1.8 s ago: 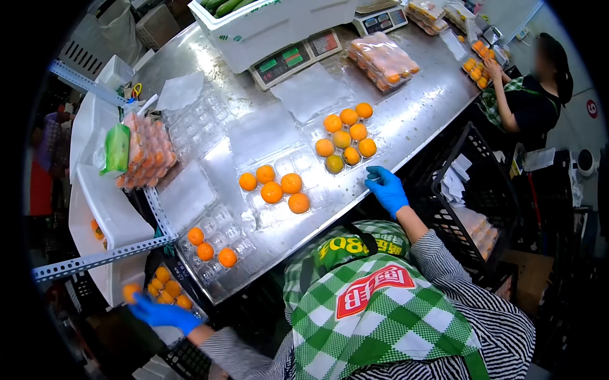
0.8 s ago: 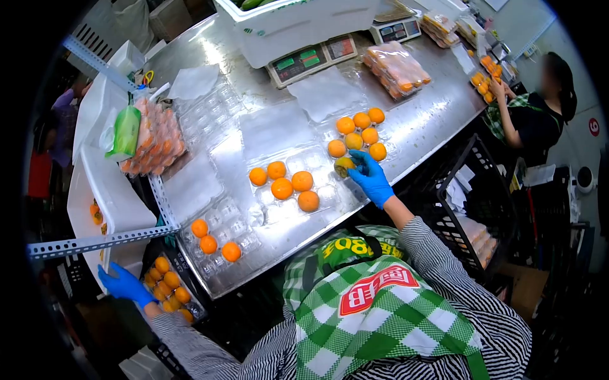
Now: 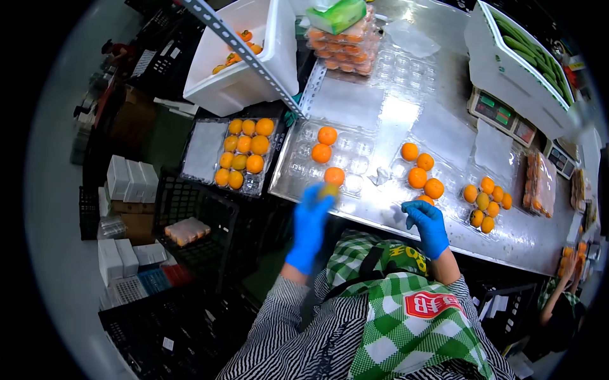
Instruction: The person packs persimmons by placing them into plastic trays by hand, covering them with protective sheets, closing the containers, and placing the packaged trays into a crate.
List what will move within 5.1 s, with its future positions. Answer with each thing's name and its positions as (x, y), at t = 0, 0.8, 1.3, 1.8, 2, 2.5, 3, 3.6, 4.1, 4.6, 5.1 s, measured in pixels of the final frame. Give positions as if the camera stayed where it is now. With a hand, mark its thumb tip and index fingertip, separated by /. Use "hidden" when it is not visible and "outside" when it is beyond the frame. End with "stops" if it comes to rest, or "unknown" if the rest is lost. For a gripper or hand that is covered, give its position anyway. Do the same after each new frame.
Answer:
clear plastic clamshell tray of persimmons: (231, 153) (231, 153) (231, 153) (231, 153) (235, 153) (231, 155) (228, 157) (218, 158) (214, 161) (215, 162) (206, 159)
white protective foam sheet: (204, 150) (204, 150) (204, 150) (204, 150) (204, 150) (204, 150) (204, 150) (192, 141) (184, 149) (188, 150) (169, 138)
greenish-yellow persimmon: (328, 193) (251, 188) (251, 188) (251, 188) (251, 188) (251, 188) (251, 188) (251, 188) (233, 199) (231, 200) (220, 206)
left hand: (330, 200)/(325, 186) (212, 191)/(204, 187) (189, 198)/(183, 195) (187, 164)/(182, 162) (184, 159)/(181, 158) (182, 157)/(181, 155) (176, 152)/(176, 151) (166, 151)/(165, 150) (160, 162)/(159, 160) (162, 160)/(161, 157) (141, 149)/(139, 147)
right hand: (410, 209)/(404, 206) (335, 181)/(332, 176) (272, 119)/(272, 118) (275, 119)/(275, 117) (274, 121)/(275, 119) (269, 128)/(272, 125) (264, 135)/(274, 129) (258, 138)/(262, 137) (249, 131)/(247, 132) (242, 129)/(239, 134) (246, 124)/(237, 133)

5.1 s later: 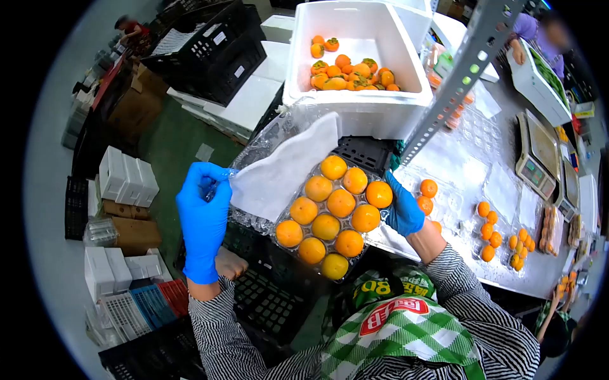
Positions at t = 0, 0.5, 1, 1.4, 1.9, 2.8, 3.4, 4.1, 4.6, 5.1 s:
clear plastic clamshell tray of persimmons: (319, 204) (396, 238) (445, 215) (453, 205) (471, 174) (465, 165) (469, 167) (465, 164) (463, 166) (455, 164)
white protective foam sheet: (283, 171) (395, 206) (446, 206) (450, 199) (469, 169) (455, 164) (451, 166) (448, 162) (447, 163) (442, 162)
greenish-yellow persimmon: (334, 267) (370, 287) (407, 241) (417, 227) (436, 175) (436, 175) (435, 174) (433, 173) (427, 171) (422, 170)
left hand: (225, 180)/(223, 176) (358, 240)/(365, 232) (435, 226)/(453, 211) (448, 211)/(467, 198) (466, 160)/(485, 153) (446, 165)/(454, 146) (458, 140)/(453, 127) (455, 143)/(453, 130) (443, 174)/(443, 160) (424, 158)/(423, 160)
right hand: (389, 173)/(367, 179) (438, 218)/(417, 215) (477, 215)/(462, 207) (482, 212)/(468, 201) (491, 193)/(480, 181) (486, 189)/(476, 177) (487, 178)/(478, 174) (485, 168)/(474, 174) (486, 172)/(475, 175) (480, 177)/(477, 178)

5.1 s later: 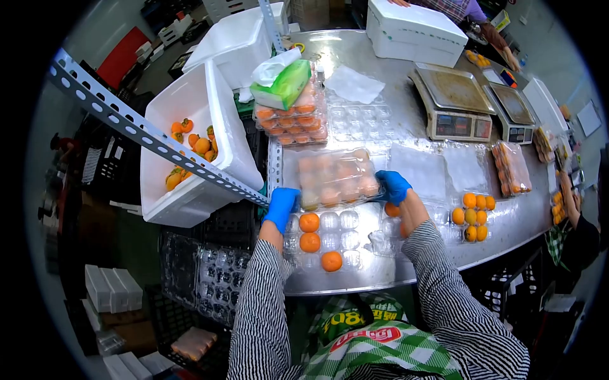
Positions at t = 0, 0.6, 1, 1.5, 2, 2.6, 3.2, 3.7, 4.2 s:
clear plastic clamshell tray of persimmons: (336, 179) (347, 190) (327, 242) (267, 298) (227, 321) (202, 337) (200, 371) (187, 326) (191, 326)
white protective foam sheet: (336, 177) (347, 189) (327, 241) (267, 297) (227, 320) (203, 336) (201, 370) (188, 323) (192, 324)
greenish-yellow persimmon: (309, 200) (312, 216) (294, 287) (273, 346) (247, 358) (217, 370) outside (190, 334) (194, 336)
left hand: (297, 192)/(300, 193) (298, 202)/(301, 210) (276, 274)/(284, 260) (258, 338)/(251, 320) (231, 357)/(223, 344) (203, 369)/(197, 357) outside (178, 329)/(179, 327) (183, 330)/(181, 327)
right hand: (374, 175)/(371, 178) (396, 190)/(394, 192) (385, 236)/(380, 230) (299, 313)/(288, 306) (251, 351)/(251, 346) (223, 350)/(223, 350) (212, 369)/(217, 367) (286, 349)/(284, 348) (288, 351)/(289, 350)

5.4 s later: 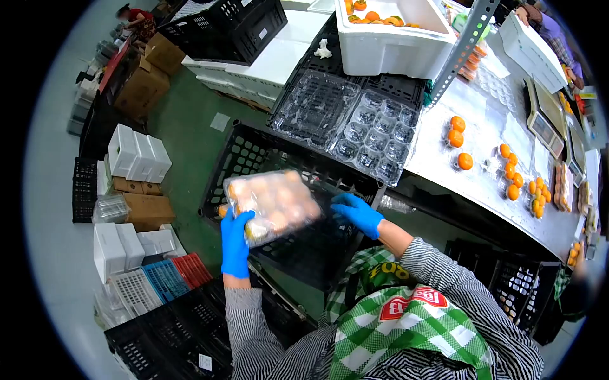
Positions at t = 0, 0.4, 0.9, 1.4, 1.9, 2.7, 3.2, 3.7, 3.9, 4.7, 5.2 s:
clear plastic clamshell tray of persimmons: (272, 204) (254, 185) (257, 185) (270, 195) stops
white protective foam sheet: (273, 202) (256, 183) (259, 184) (266, 194) stops
greenish-yellow persimmon: (254, 231) (252, 200) hidden hidden hidden hidden hidden hidden hidden hidden hidden
orange persimmon: (539, 212) (539, 212) (539, 212) (539, 212) (539, 212) (539, 212) (539, 212) (539, 212) (541, 211) (549, 199) (547, 190)
left hand: (250, 214)/(246, 200) (244, 189)/(239, 183) (238, 190)/(234, 193) (355, 266)/(344, 265) (335, 225)/(335, 222) (479, 210)/(481, 202) (406, 149)/(399, 146) (453, 154)/(452, 143) (506, 174)/(506, 163) (558, 209)/(555, 192) (553, 196)/(547, 188)
right hand: (333, 206)/(331, 205) (359, 227)/(352, 226) (374, 234)/(369, 234) (420, 245)/(414, 245) (437, 245)/(433, 241) (523, 237)/(520, 235) (524, 227)/(521, 226) (539, 216)/(547, 213) (541, 214)/(547, 210) (552, 202)/(545, 201) (541, 199)/(544, 192)

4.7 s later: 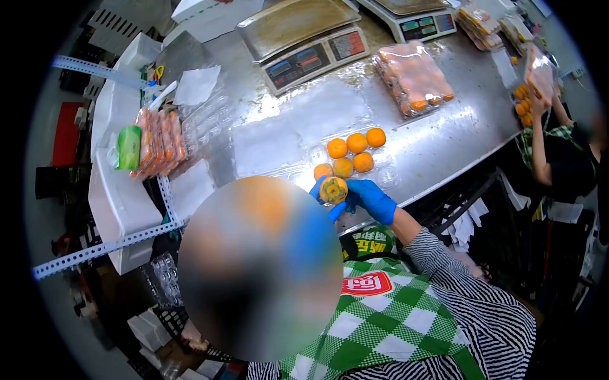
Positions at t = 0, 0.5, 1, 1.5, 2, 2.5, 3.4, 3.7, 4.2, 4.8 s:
orange persimmon: (333, 190) (298, 206) (294, 216) (260, 242) (180, 292) (169, 301) stops
yellowish persimmon: (343, 168) (340, 168) (341, 168) (336, 169) (238, 261) (233, 280) (180, 302) (184, 293) (179, 299) (179, 299)
left hand: (347, 205)/(327, 178) (301, 219)/(301, 197) (292, 228)/(295, 210) (262, 252)/(256, 234) (186, 295)/(173, 289) (175, 304)/(163, 300) (178, 305)/(175, 304) (181, 297)/(180, 298) (172, 304)/(170, 305) (281, 232)/(276, 217)
right hand: (348, 183)/(336, 192) (345, 176)/(342, 162) (342, 171)/(345, 157) (338, 168)/(338, 163) (229, 259)/(220, 268) (221, 282)/(220, 282) (205, 301)/(197, 287) (231, 287)/(227, 277) (314, 220)/(318, 210) (350, 191)/(346, 192)

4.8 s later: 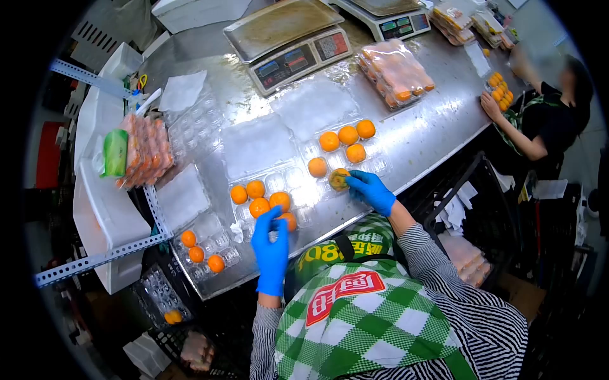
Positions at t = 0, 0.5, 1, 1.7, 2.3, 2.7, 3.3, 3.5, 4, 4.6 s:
orange persimmon: (340, 179) (315, 195) (299, 205) (271, 236) (293, 232) (269, 186) (269, 176) (268, 178) (262, 189) (262, 205)
left hand: (285, 224)/(278, 208) (326, 207)/(303, 181) (310, 219)/(286, 195) (264, 249)/(261, 227) (292, 243)/(286, 227) (275, 196)/(259, 177) (275, 187)/(250, 161) (274, 189)/(250, 164) (243, 199)/(257, 181) (249, 217)/(250, 207)
right hand: (348, 178)/(344, 182) (332, 183)/(314, 179) (310, 204)/(297, 194) (279, 253)/(272, 218) (299, 247)/(292, 222) (327, 209)/(323, 193) (318, 182)/(322, 158) (316, 181)/(322, 157) (296, 195)/(295, 167) (268, 214)/(268, 199)

